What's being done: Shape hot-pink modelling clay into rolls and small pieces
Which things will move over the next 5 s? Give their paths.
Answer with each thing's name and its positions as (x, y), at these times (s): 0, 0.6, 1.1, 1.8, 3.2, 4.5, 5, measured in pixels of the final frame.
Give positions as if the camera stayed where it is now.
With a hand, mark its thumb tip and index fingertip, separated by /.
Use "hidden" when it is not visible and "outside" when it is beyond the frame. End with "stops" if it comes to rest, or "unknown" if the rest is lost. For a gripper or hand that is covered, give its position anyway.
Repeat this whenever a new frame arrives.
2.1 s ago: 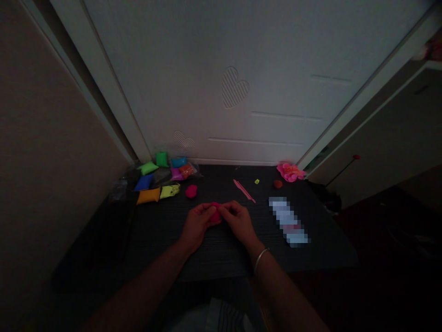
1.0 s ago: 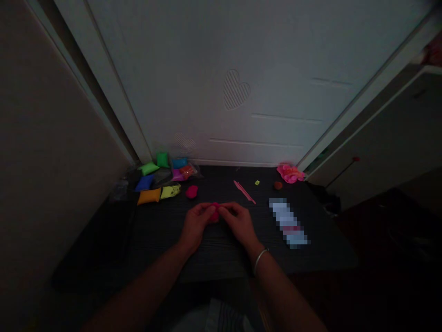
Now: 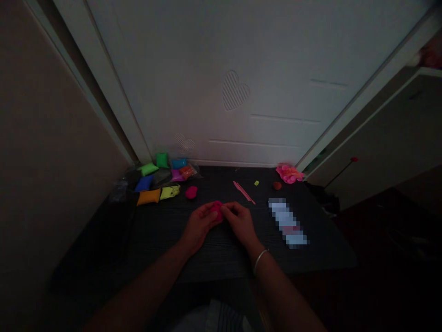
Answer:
hot-pink clay lump: (216, 212) (216, 214) (213, 214) (213, 213) (211, 220) stops
flat pink sculpting knife: (242, 190) (242, 190) (242, 190) (243, 191) (233, 211) (233, 210) (228, 216)
left hand: (218, 212)/(218, 204) (217, 210)/(217, 206) (216, 209)/(215, 207) (216, 209)/(213, 201) (212, 229)/(217, 215) (206, 224)/(210, 209) (209, 228)/(215, 213)
right hand: (222, 208)/(220, 209) (222, 208)/(220, 210) (223, 208)/(219, 206) (246, 190)/(245, 193) (238, 213)/(231, 207) (236, 213)/(230, 207) (236, 221)/(228, 216)

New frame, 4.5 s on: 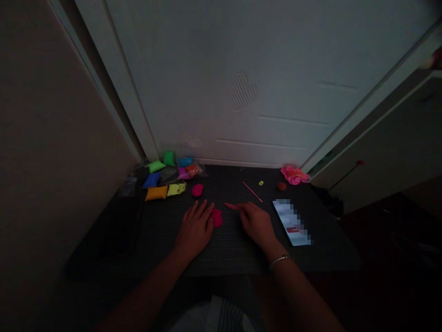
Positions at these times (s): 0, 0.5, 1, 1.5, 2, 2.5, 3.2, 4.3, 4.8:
hot-pink clay lump: (215, 219) (216, 219) (216, 219) (216, 219) (216, 218) (217, 218) (218, 218) (222, 192) (220, 197)
flat pink sculpting knife: (238, 208) (234, 214) (234, 215) (234, 216) (234, 217) (234, 215) (233, 212) hidden hidden
left hand: (212, 221)/(215, 206) (214, 225)/(221, 211) (215, 225)/(221, 212) (215, 225)/(221, 212) (215, 225)/(221, 212) (216, 225)/(221, 211) (216, 225)/(222, 212) (224, 196)/(218, 181) (223, 193)/(222, 191)
right hand: (242, 211)/(235, 206) (241, 219)/(233, 214) (239, 221)/(230, 215) (240, 222)/(230, 215) (243, 223)/(234, 217) (242, 222)/(233, 216) (243, 216)/(234, 212) (230, 196)/(228, 190) (224, 198)/(224, 191)

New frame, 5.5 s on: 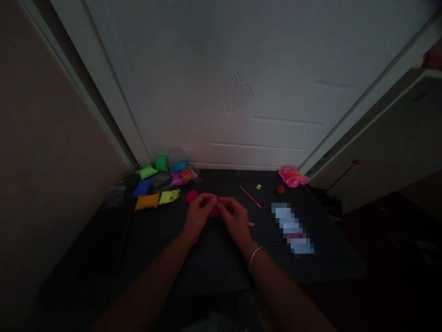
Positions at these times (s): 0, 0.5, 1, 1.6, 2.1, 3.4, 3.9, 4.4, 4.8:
right hand: (219, 205)/(217, 201) (223, 202)/(220, 203) (223, 202)/(221, 202) (222, 202)/(221, 202) (220, 204)/(219, 203) (220, 203)/(219, 203) (220, 204)/(218, 203) (222, 202)/(221, 202) (225, 202)/(224, 194)

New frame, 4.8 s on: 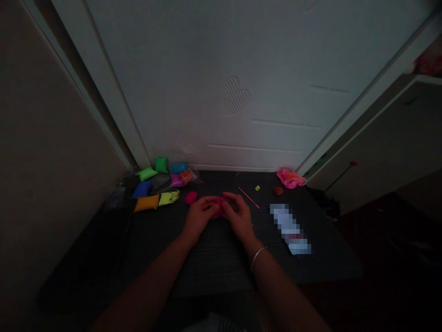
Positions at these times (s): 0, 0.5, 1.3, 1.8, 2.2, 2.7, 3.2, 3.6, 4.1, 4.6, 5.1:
right hand: (225, 204)/(223, 195) (224, 206)/(220, 201) (223, 207)/(218, 201) (228, 203)/(223, 199) (227, 203)/(223, 200) (226, 202)/(223, 204) (225, 201)/(223, 203) stops

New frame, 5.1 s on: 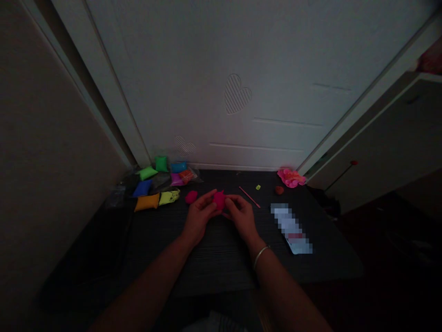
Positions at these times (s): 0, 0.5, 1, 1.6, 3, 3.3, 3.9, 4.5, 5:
thin pink sculpting stick: (250, 196) (250, 196) (250, 196) (248, 195) (230, 208) stops
right hand: (227, 200)/(224, 199) (226, 202)/(225, 199) (235, 218)/(236, 220) (249, 198)/(248, 200) (229, 213)/(224, 209) stops

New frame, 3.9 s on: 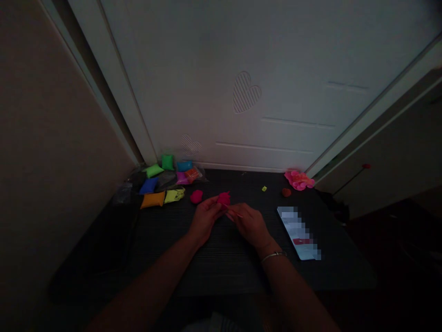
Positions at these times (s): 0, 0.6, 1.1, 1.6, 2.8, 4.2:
right hand: (231, 215)/(225, 210) (230, 213)/(225, 208) (232, 214)/(227, 208) (233, 213)/(226, 206) (234, 210)/(232, 207) (236, 210)/(230, 203)

